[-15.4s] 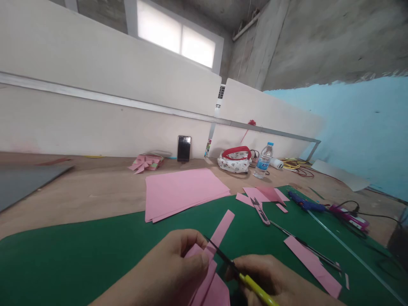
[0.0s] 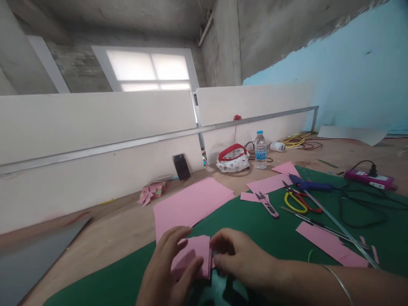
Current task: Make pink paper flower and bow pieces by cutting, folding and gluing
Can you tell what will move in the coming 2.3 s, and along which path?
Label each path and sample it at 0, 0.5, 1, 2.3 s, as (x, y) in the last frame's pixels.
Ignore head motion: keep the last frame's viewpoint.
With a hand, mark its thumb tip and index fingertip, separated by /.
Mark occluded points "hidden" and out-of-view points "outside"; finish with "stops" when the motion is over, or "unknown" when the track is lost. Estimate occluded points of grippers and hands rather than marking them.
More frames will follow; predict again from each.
folded pink paper box: (193, 258) (197, 253) (204, 271) (213, 298)
left hand: (197, 256)/(194, 232) (188, 271)/(195, 230) (218, 276)/(213, 230) (221, 286)/(219, 249)
right hand: (215, 265)/(209, 251) (216, 257)/(207, 233) (213, 301)/(196, 226) (217, 303)/(187, 257)

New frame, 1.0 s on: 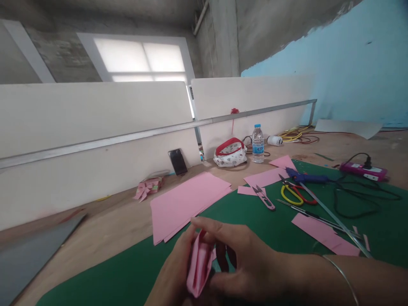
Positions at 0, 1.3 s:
folded pink paper box: (200, 265) (209, 291)
left hand: (214, 269)/(209, 224) (218, 279)/(215, 243)
right hand: (208, 295)/(191, 222) (213, 296)/(182, 252)

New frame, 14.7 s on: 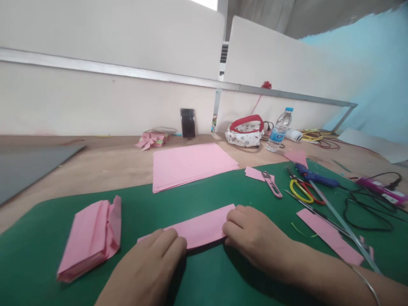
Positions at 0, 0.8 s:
left hand: (171, 258)/(180, 265) (174, 243)/(166, 262)
right hand: (229, 232)/(233, 240) (223, 225)/(232, 226)

